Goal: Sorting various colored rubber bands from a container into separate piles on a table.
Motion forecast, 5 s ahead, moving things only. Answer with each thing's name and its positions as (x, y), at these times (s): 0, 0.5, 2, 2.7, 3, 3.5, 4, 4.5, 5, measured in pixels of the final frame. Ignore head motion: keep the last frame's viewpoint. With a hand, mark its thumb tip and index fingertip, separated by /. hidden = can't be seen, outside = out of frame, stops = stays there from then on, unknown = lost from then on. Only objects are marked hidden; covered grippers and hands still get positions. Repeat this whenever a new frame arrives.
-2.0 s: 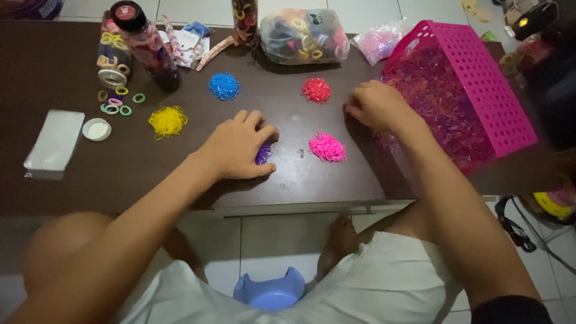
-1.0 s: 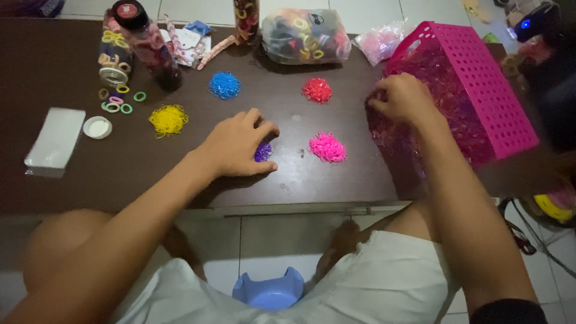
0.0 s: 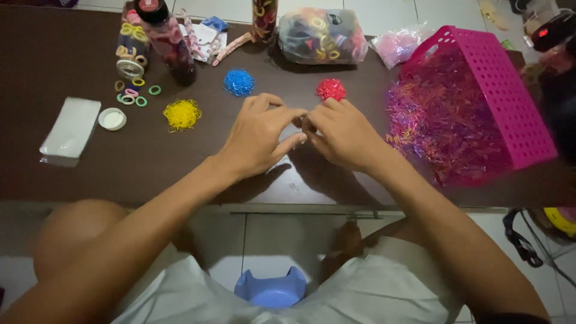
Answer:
purple rubber band: (303, 122) (282, 128) (272, 123) hidden hidden hidden hidden hidden hidden
left hand: (302, 135)/(304, 115) (278, 133)/(276, 127) (262, 124)/(264, 122) (282, 139)/(281, 115) (287, 157)/(280, 120) (269, 190)/(282, 136) (269, 171)/(280, 135) stops
right hand: (308, 138)/(315, 132) (313, 130)/(315, 117) (341, 125)/(336, 111) (348, 123)/(340, 110) (345, 124)/(340, 114) (405, 92)/(401, 83) (408, 104)/(404, 101) (404, 106)/(405, 100) (399, 89)/(402, 84)

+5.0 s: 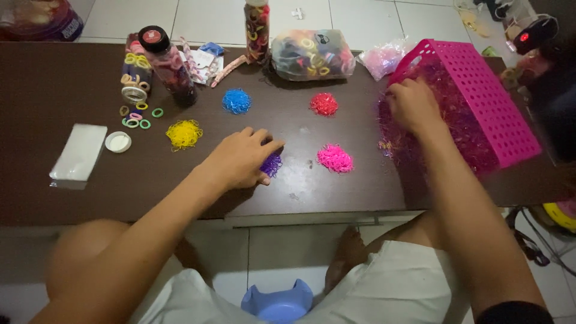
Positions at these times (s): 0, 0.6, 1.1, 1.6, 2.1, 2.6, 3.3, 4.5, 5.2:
yellow rubber band: hidden hidden hidden (338, 129) (302, 148) (294, 147) (191, 124) hidden hidden
left hand: (271, 184)/(280, 145) (270, 183)/(280, 146) (270, 184)/(281, 146) (297, 163)/(296, 137) (301, 146)/(300, 151) (292, 148)/(293, 147) (185, 122)/(182, 118) (235, 153)/(235, 149) (233, 154)/(235, 149)
right hand: (388, 99)/(391, 94) (388, 101)/(389, 97) (390, 106)/(392, 100) (341, 134)/(339, 129) (304, 152)/(308, 149) (299, 153)/(294, 140) (389, 100)/(385, 89) (384, 103)/(386, 99) (380, 103)/(381, 95)

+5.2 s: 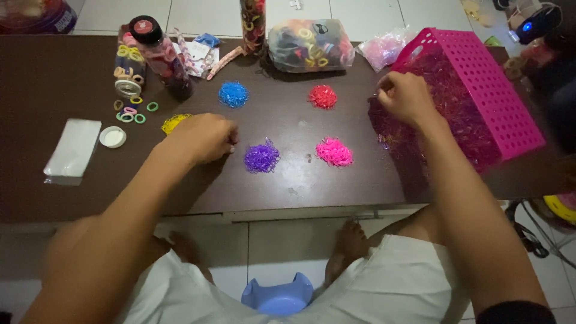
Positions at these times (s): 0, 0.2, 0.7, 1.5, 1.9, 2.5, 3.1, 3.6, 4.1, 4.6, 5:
blue rubber band: hidden hidden hidden hidden hidden (306, 144) (235, 88) hidden hidden hidden hidden
red rubber band: hidden (362, 106) (356, 109) (356, 113) (357, 116) hidden hidden hidden hidden hidden hidden
left hand: (229, 148)/(231, 143) (230, 148)/(232, 141) (231, 149)/(230, 143) (231, 149)/(229, 143) (231, 148)/(230, 138) (300, 148)/(300, 144) (229, 96)/(233, 93) (253, 108)/(258, 102) (250, 110)/(255, 105) (251, 115)/(253, 108) (250, 116)/(252, 110)
right hand: (379, 95)/(380, 87) (371, 108)/(369, 99) (365, 105)/(360, 102) (359, 118)/(368, 113) (378, 126)/(378, 117) (313, 146)/(312, 140) (368, 115)/(361, 104) (357, 120)/(358, 113) (361, 117)/(365, 109) (353, 116)/(354, 111) (354, 113)/(355, 111)

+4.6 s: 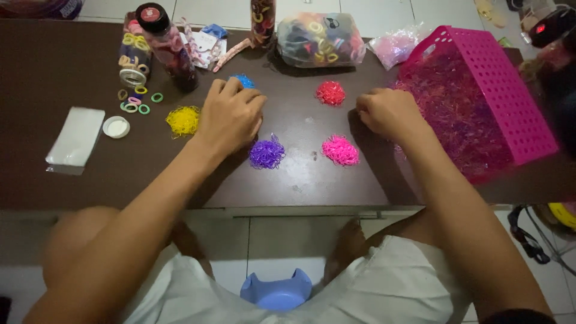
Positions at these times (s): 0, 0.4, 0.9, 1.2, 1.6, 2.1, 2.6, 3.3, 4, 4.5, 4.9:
left hand: (257, 108)/(260, 102) (257, 110)/(259, 103) (257, 110)/(260, 105) (257, 110)/(259, 107) (261, 114)/(260, 108) (258, 125)/(258, 127) (261, 128)/(259, 129) (258, 130)/(256, 132) (259, 130)/(260, 131) (264, 126)/(261, 126) (263, 127)/(262, 126)
right hand: (361, 114)/(362, 109) (362, 110)/(364, 109) (363, 117)/(362, 114) (366, 116)/(363, 112) (368, 112)/(366, 108) (373, 112)/(366, 108) (354, 116)/(354, 108) (377, 112)/(379, 102) (407, 96)/(407, 90) (392, 121)/(395, 112) (387, 118)/(394, 110)

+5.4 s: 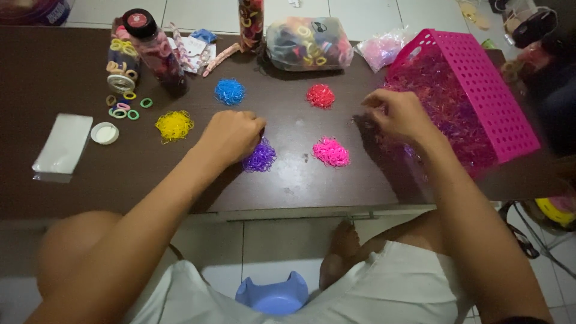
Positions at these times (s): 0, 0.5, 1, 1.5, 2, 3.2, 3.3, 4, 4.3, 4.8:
right hand: (370, 115)/(366, 105) (355, 124)/(358, 119) (359, 118)/(357, 113) (342, 114)/(348, 112) (390, 110)/(388, 102) (373, 128)/(373, 123) (373, 127)/(375, 121) (357, 134)/(358, 125) (362, 121)/(362, 114) (370, 122)/(374, 114)

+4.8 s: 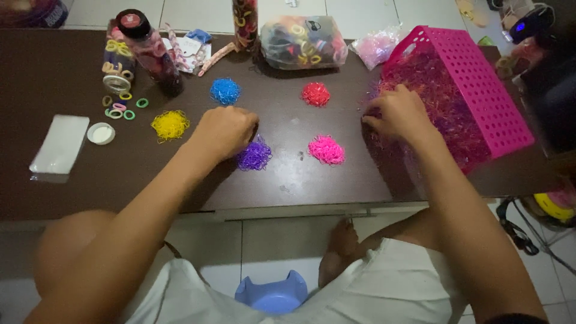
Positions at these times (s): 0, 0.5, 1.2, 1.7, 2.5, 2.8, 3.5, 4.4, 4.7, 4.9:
small pinkish rubber band: hidden hidden hidden hidden hidden hidden hidden (367, 99) (324, 120) (301, 143)
left hand: (250, 125)/(249, 128) (248, 126)/(248, 128) (244, 125)/(248, 127) (294, 135)/(294, 126) (285, 133)/(286, 139) (262, 129)/(257, 133) (247, 136)/(241, 134) (255, 136)/(253, 132) (288, 134)/(291, 129) (300, 148)/(289, 151)
right hand: (366, 120)/(370, 112) (386, 101)/(383, 95) (360, 83)/(370, 80) (298, 131)/(297, 126) (291, 140)/(287, 129) (312, 119)/(310, 110) (374, 114)/(376, 104) (367, 107)/(366, 100) (327, 126)/(325, 114) (305, 150)/(302, 134)

